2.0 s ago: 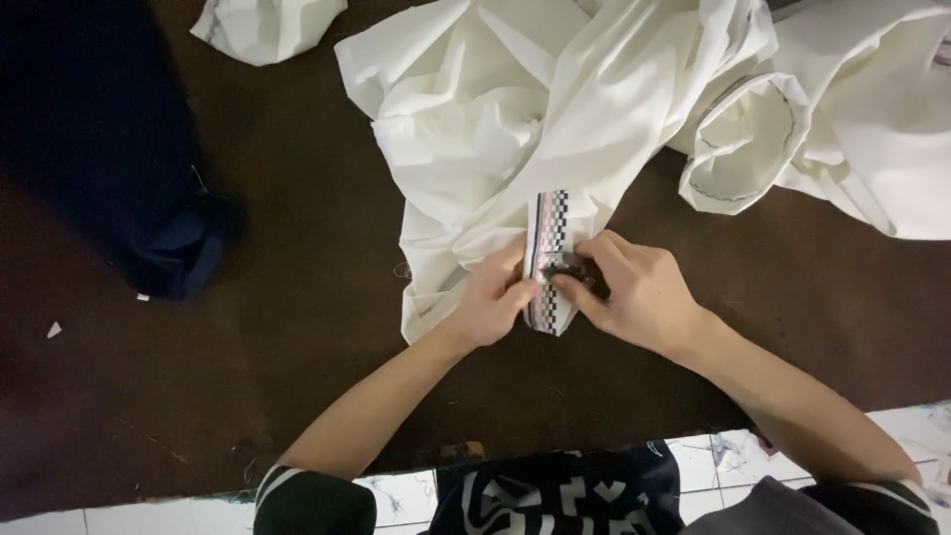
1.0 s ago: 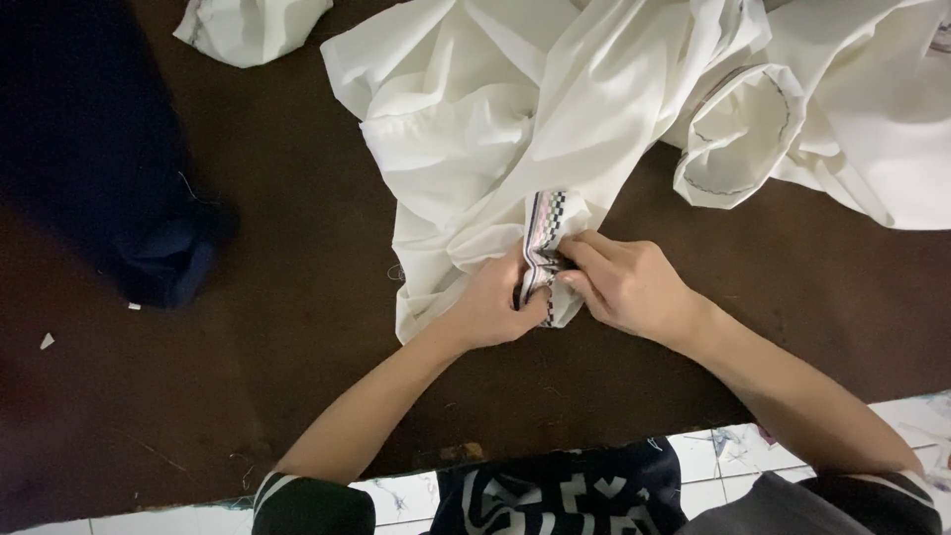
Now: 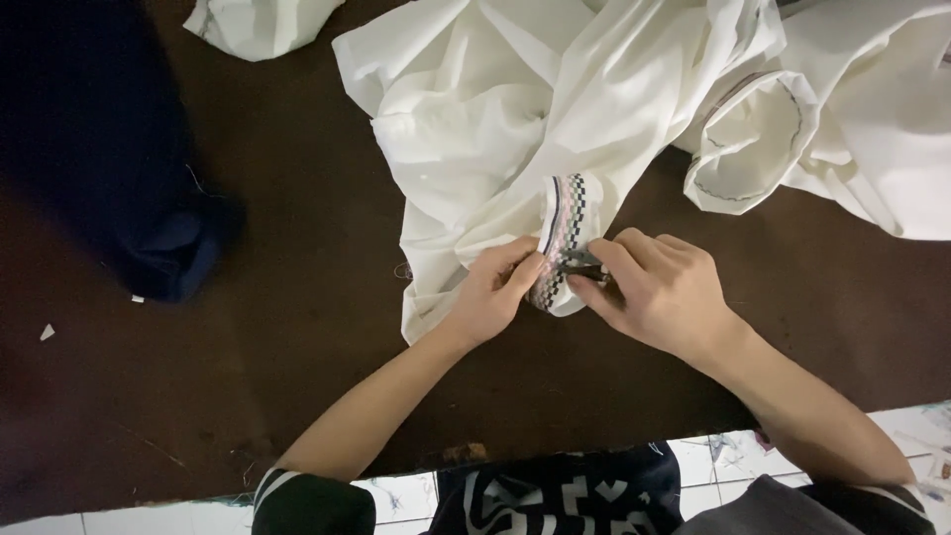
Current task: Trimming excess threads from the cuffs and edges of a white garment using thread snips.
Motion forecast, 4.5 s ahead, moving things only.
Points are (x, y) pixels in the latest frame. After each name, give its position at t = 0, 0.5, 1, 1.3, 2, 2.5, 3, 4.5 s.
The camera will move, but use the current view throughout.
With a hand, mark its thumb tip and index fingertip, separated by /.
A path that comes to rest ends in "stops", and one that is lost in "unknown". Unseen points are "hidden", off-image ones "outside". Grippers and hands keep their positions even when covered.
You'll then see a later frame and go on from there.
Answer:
black thread snips: (587, 270) (586, 266) (585, 267) (587, 276) (581, 280) (594, 258) (595, 254) (577, 302)
left hand: (541, 252)/(548, 277) (537, 250)/(539, 279) (542, 252)/(546, 283) (546, 255)/(550, 288) (548, 254)/(554, 274) (550, 258)/(570, 251) (549, 255)/(574, 234) (554, 275)/(574, 255)
right hand: (577, 273)/(596, 254) (582, 276)/(593, 257) (579, 277)/(597, 263) (577, 281)/(598, 267) (583, 282)/(591, 278) (591, 263)/(604, 252) (597, 255)/(611, 250) (562, 310)/(580, 283)

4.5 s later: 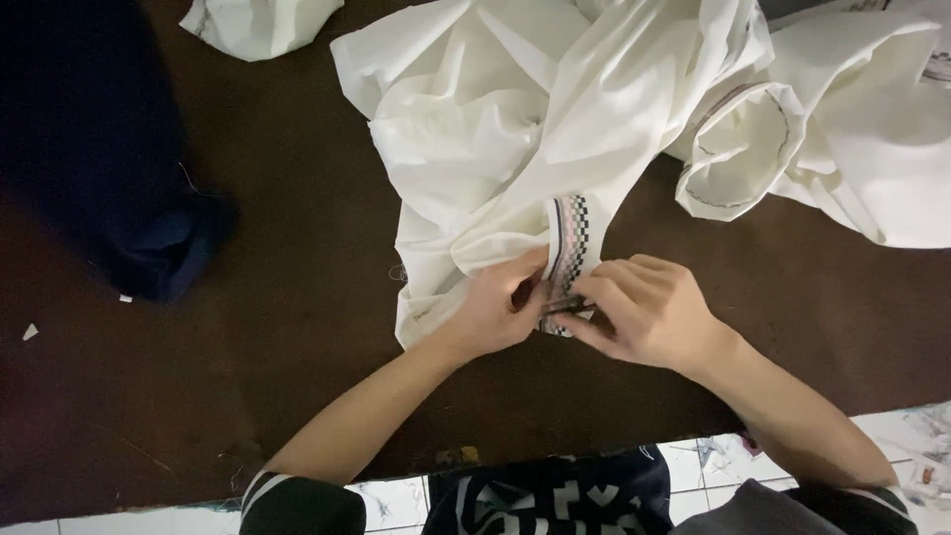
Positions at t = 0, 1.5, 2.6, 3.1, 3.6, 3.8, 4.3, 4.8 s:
black thread snips: (571, 306) (618, 268) (590, 270) (584, 273) (580, 294) (583, 310) (583, 354) (597, 300)
left hand: (547, 280)/(568, 260) (556, 291)/(543, 308) (542, 271)/(555, 270) (545, 272)/(560, 271) (547, 268)/(555, 265) (543, 266)/(548, 265) stops
right hand: (555, 314)/(574, 288) (583, 280)/(610, 249) (582, 277)/(598, 255) (585, 275)/(598, 267) (561, 298)/(576, 288) (563, 306)/(558, 296) (565, 322)/(569, 324) (585, 293)/(600, 278)

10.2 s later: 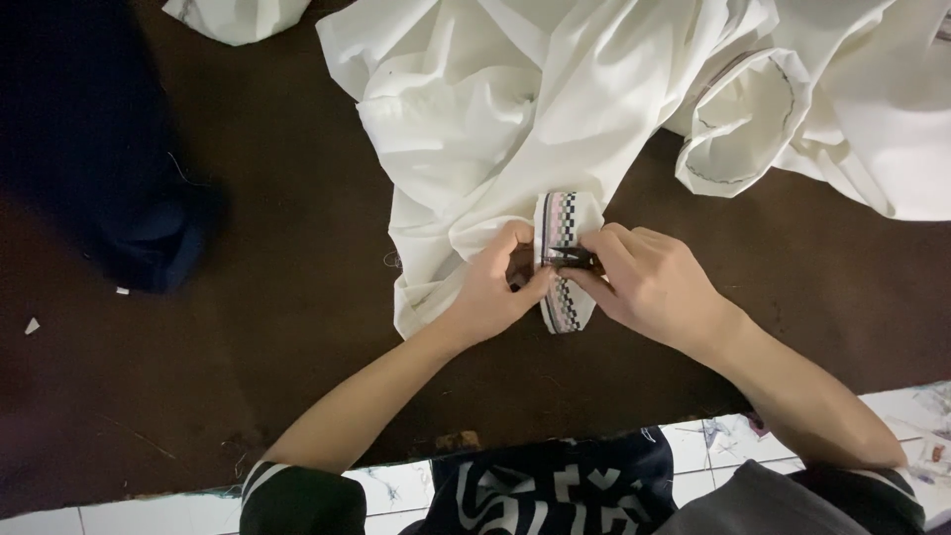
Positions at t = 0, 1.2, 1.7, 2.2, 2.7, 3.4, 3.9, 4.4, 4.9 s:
black thread snips: (575, 257) (568, 269) (567, 273) (607, 261) (596, 259) (589, 249) (577, 247) (568, 250) (574, 234)
left hand: (552, 268)/(538, 258) (546, 268)/(565, 228) (544, 270)/(572, 228) (551, 269)/(559, 247) (547, 256)/(556, 240) (536, 248)/(544, 250) (529, 237)/(539, 246) (531, 279)/(537, 288) (586, 422)/(593, 384)
right hand: (575, 267)/(586, 250) (576, 268)/(584, 272) (572, 282)/(587, 278) (581, 264)/(594, 241) (579, 259)/(583, 253) (581, 246)/(582, 238) (569, 249)/(574, 236) (566, 258)/(571, 243) (575, 242)/(586, 227)

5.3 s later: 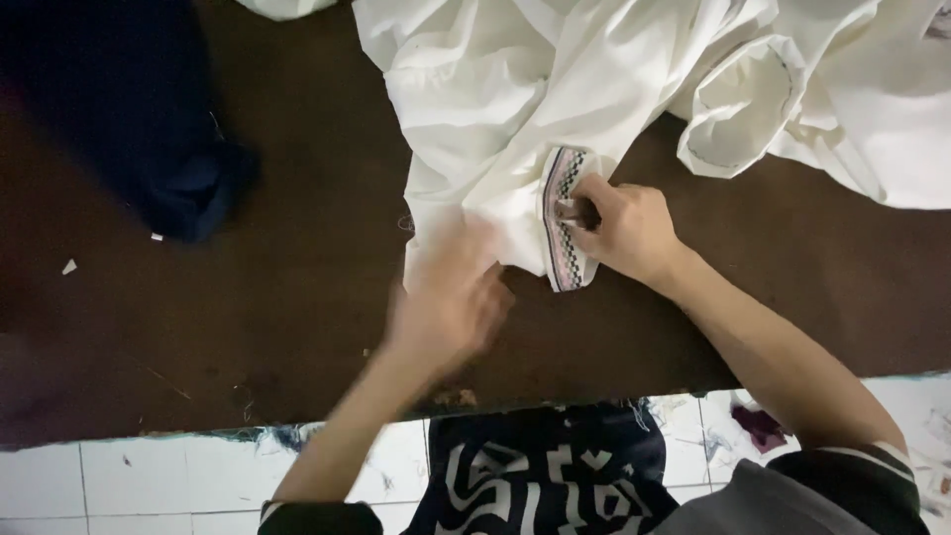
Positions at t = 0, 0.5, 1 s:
white garment with patterned cuff: (536, 107) (529, 130) (541, 125)
black thread snips: (580, 213) (574, 237) (604, 259)
left hand: (491, 292)/(487, 239) (481, 361)/(466, 359) (514, 289)/(518, 267)
right hand: (583, 222)/(589, 205) (556, 239)/(569, 233) (573, 247)/(574, 215)

